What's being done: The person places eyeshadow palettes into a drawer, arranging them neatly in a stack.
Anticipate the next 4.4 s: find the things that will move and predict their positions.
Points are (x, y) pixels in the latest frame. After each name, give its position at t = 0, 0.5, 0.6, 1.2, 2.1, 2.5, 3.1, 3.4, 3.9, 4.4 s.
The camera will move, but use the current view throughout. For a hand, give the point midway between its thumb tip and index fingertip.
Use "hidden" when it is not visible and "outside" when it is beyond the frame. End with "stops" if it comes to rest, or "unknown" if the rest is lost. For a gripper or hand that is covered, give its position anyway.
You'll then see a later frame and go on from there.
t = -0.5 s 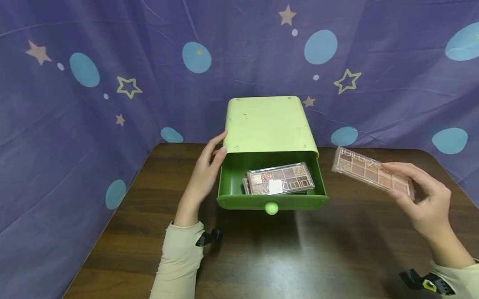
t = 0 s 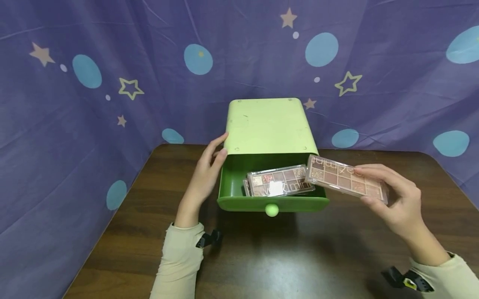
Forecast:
clear-cased eyeshadow palette: (347, 180) (310, 179) (302, 178) (294, 177) (286, 185) stops
green drawer with round knob: (273, 193) (273, 193) (273, 193) (273, 193) (273, 193) (273, 193) (273, 193) (273, 193) (273, 188) (273, 181)
right hand: (352, 181) (314, 179) (307, 177) (296, 178) (292, 174) (298, 191) (273, 220) (267, 215) (267, 209) (266, 199)

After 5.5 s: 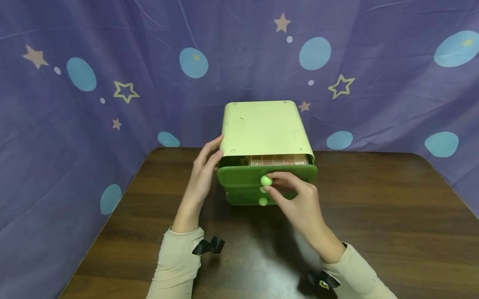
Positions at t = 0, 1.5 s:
right hand: (260, 183) (259, 170)

